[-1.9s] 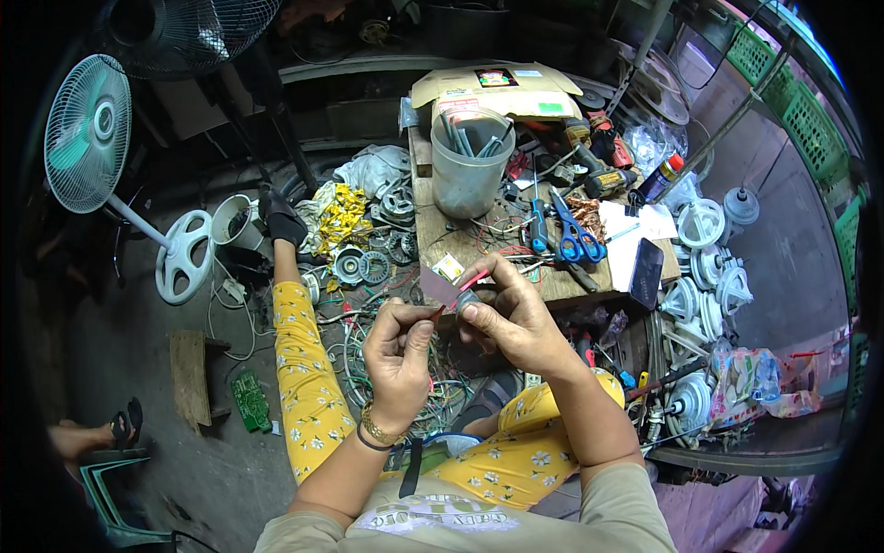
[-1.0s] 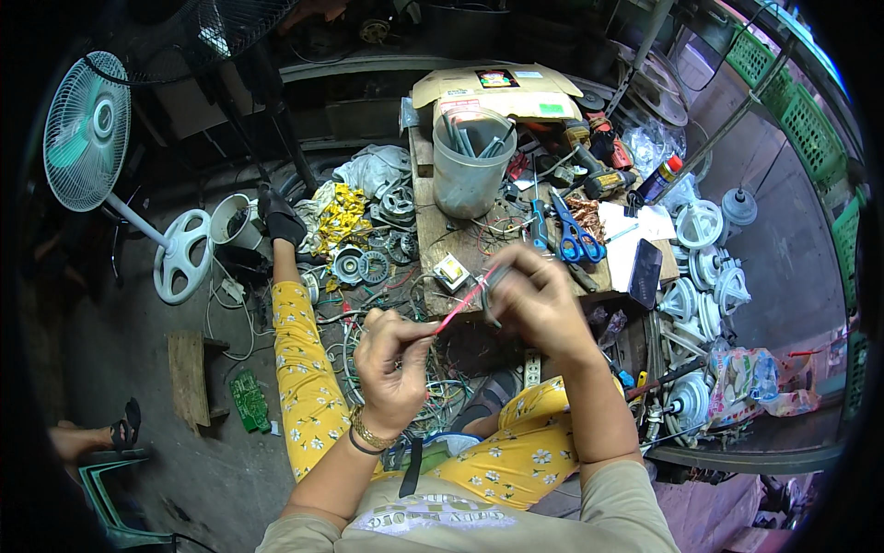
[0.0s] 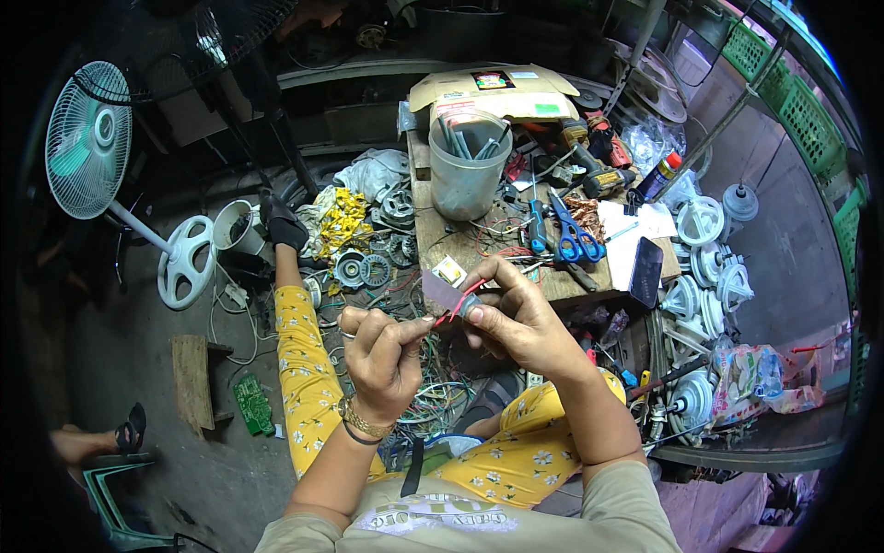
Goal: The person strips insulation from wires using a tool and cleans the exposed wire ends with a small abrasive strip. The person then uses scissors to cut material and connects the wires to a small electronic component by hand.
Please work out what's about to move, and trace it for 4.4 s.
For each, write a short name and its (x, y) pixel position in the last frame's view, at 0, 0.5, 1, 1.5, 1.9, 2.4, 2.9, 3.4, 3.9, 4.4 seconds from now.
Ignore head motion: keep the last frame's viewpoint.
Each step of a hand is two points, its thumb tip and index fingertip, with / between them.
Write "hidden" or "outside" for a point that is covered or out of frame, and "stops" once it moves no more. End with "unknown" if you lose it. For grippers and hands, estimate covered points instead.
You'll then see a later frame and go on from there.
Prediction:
red-handled knife: (467, 304) (465, 302) (474, 299) (478, 305) (502, 285) (512, 267) (466, 307) (474, 306) (537, 289) (516, 292)
red wire: (450, 311) (447, 313) (448, 314) (446, 302) (456, 305) (446, 302) (435, 340) (443, 336) (469, 320) (468, 316)
left hand: (417, 326)/(424, 323) (418, 326)/(426, 324) (421, 333)/(425, 328) (438, 314)/(437, 309) (450, 315)/(446, 309) (440, 313)/(455, 323) (438, 318)/(454, 310) (447, 332)/(465, 323) (457, 332)/(460, 341) (454, 324)/(453, 323)
right hand: (466, 313)/(463, 290) (463, 311)/(461, 290) (474, 304)/(470, 284) (453, 328)/(458, 274) (467, 295)/(469, 290) (495, 267)/(501, 241) (456, 322)/(467, 277) (472, 311)/(480, 288) (494, 303)/(488, 299) (481, 300)/(482, 309)

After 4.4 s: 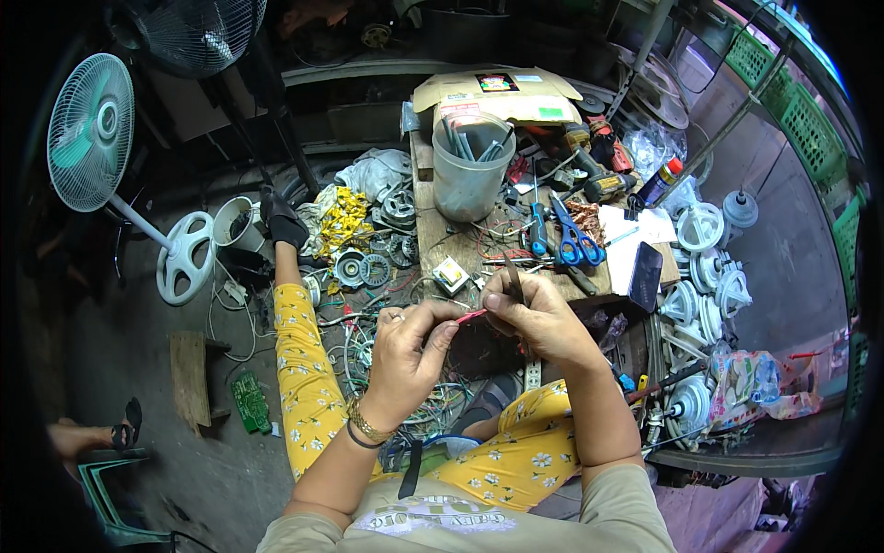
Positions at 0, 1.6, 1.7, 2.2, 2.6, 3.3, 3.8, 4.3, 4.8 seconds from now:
red-handled knife: (518, 293) (517, 303) (517, 302) (501, 300) (496, 301) (493, 303) (495, 307) (497, 301) (511, 300)
red wire: (470, 317) (461, 316) (462, 315) (441, 283) (456, 315) (452, 301) (452, 297) stops
left hand: (455, 325)/(454, 323) (454, 314)/(448, 312) (454, 314)/(448, 312) (442, 315)/(437, 308) (453, 321)/(444, 316) (434, 296)/(438, 292) (433, 293)/(447, 290) (438, 288)/(444, 285) (440, 290)/(437, 292)
right hand: (483, 301)/(484, 310) (467, 312)/(467, 304) (467, 311)/(466, 303) (463, 308)/(457, 307) (461, 306)/(456, 304) (453, 302)/(451, 282) (458, 300)/(463, 295) (453, 303)/(459, 292) (470, 297)/(464, 294)

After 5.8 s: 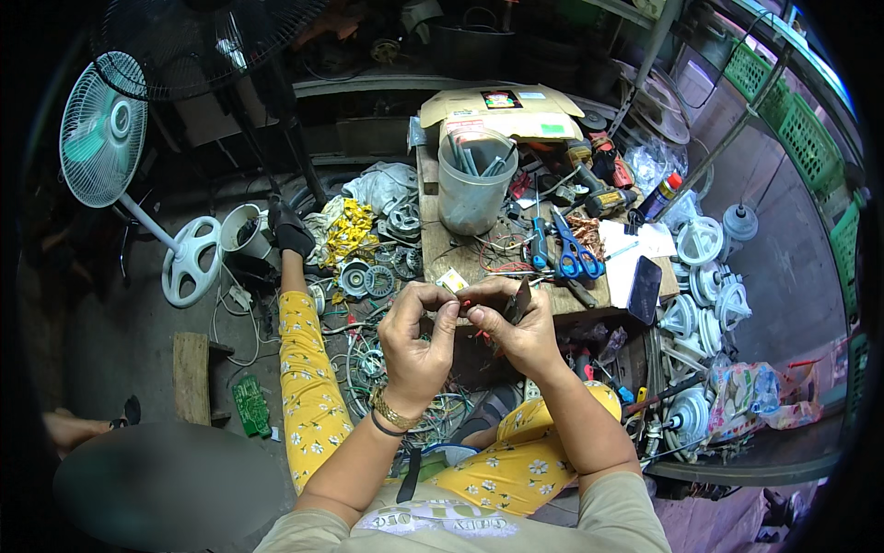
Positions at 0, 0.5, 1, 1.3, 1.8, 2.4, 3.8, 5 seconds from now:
red-handled knife: (515, 311) (483, 319) (494, 305) (500, 304) (505, 305) (497, 303) (519, 274) (512, 268)
red wire: (466, 306) (460, 330) (449, 306) (454, 304) (454, 309) (455, 302) (480, 307) (491, 284)
left hand: (456, 303)/(448, 304) (447, 302)/(441, 304) (436, 296)/(437, 297) (441, 297)/(435, 282) (446, 306)/(445, 303) (447, 304)/(445, 300) (473, 311)/(471, 319) (487, 283)/(479, 291)
right hand: (468, 308)/(466, 299) (466, 305)/(469, 302) (460, 303)/(457, 300) (463, 299)/(463, 296) (461, 306)/(461, 300) (458, 301)/(458, 299) (495, 255)/(492, 264) (486, 249)/(486, 254)

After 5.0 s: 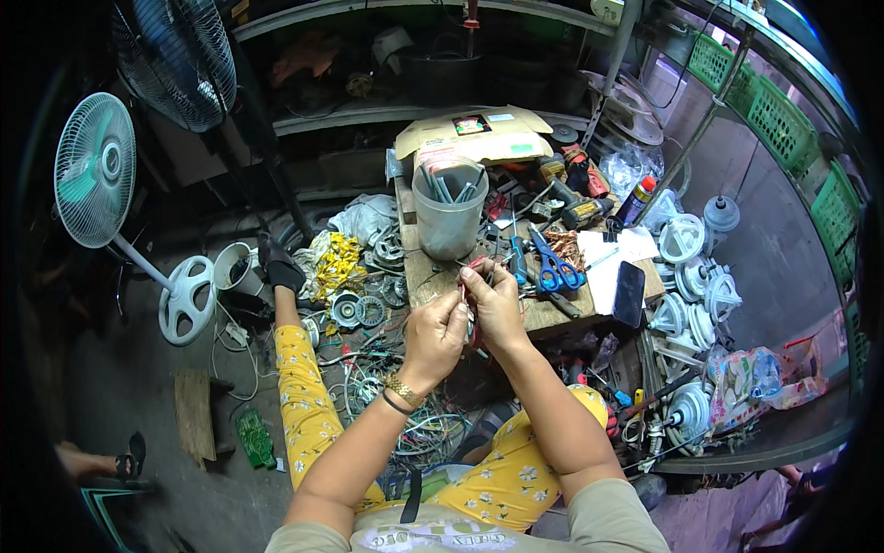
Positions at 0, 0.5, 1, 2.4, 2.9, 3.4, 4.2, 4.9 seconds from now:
red-handled knife: (486, 288) (545, 266) (467, 317) (440, 327) (419, 365) (443, 333) (473, 300) (507, 292)
red wire: (467, 304) (522, 311) (439, 261) (396, 323) (384, 335) (407, 284) (430, 303) (453, 299)
left hand: (463, 304)/(457, 312) (444, 335)/(449, 350) (369, 294)/(383, 313) (345, 269)/(347, 285) (345, 262)/(348, 284) (389, 298)/(407, 292) (423, 323)/(424, 314) (425, 328)/(429, 319)
right hand: (460, 272)/(461, 277) (524, 241)/(523, 245) (447, 281)/(435, 289) (415, 327)/(424, 323) (393, 344)/(402, 369) (424, 307)/(417, 327) (443, 294)/(443, 293) (487, 257)/(487, 264)

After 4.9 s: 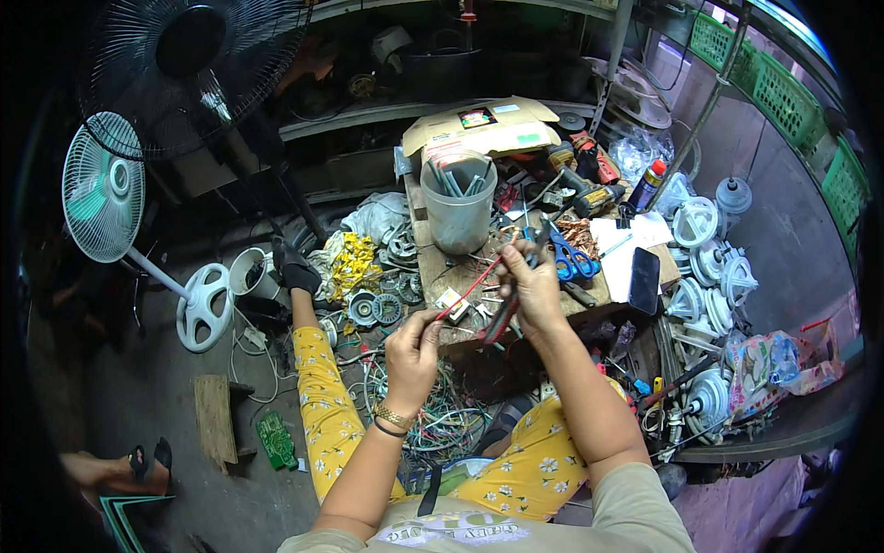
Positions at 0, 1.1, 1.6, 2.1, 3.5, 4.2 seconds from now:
red-handled knife: (519, 283) (450, 328) (448, 334) (438, 346) (483, 300) (448, 345)
red wire: (466, 293) (453, 304) (444, 315) (433, 335) (428, 362) (441, 329)
left hand: (439, 323)/(443, 314) (433, 336)/(423, 329) (431, 352)/(425, 348) (425, 370)/(414, 367) (411, 381)/(422, 387) (427, 356)/(425, 355)
right hand: (497, 250)/(498, 257) (444, 327)/(438, 316) (442, 333)/(437, 326) (434, 341)/(430, 338) (464, 306)/(461, 310) (439, 344)/(435, 338)

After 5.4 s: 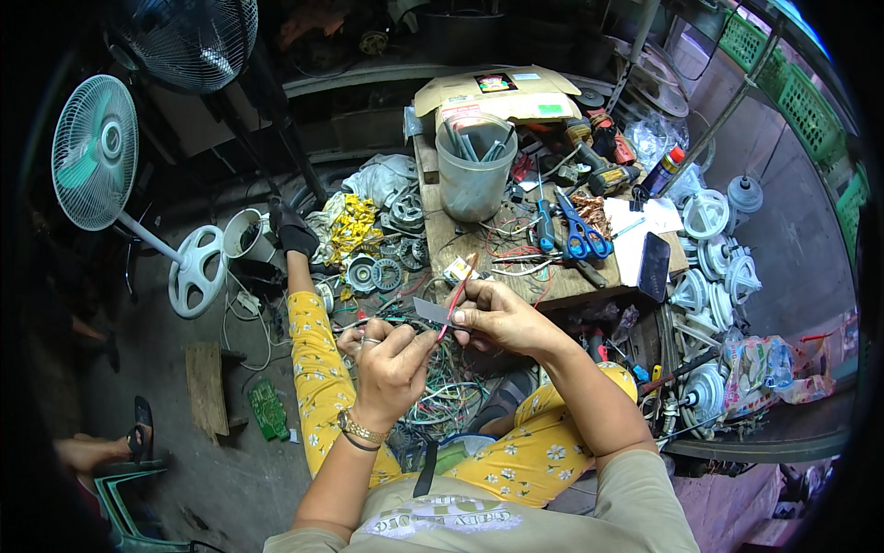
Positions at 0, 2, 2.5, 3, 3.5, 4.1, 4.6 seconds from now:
red-handled knife: (457, 319) hidden hidden (510, 277) stops
red wire: (447, 319) (451, 305) (449, 283) (439, 291) (425, 293) (409, 275) (404, 277)
left hand: (427, 347)/(433, 338) (445, 323)/(442, 317) (438, 292)/(440, 284) (428, 297)/(434, 286) (406, 275)/(413, 274) (363, 233)/(373, 235) (370, 238)/(373, 242)
right hand: (451, 314)/(448, 314) (452, 263)/(453, 246) (458, 282)/(442, 271) (448, 291)/(442, 291) (444, 297)/(444, 293) (415, 294)/(421, 267) (414, 282)/(412, 281)

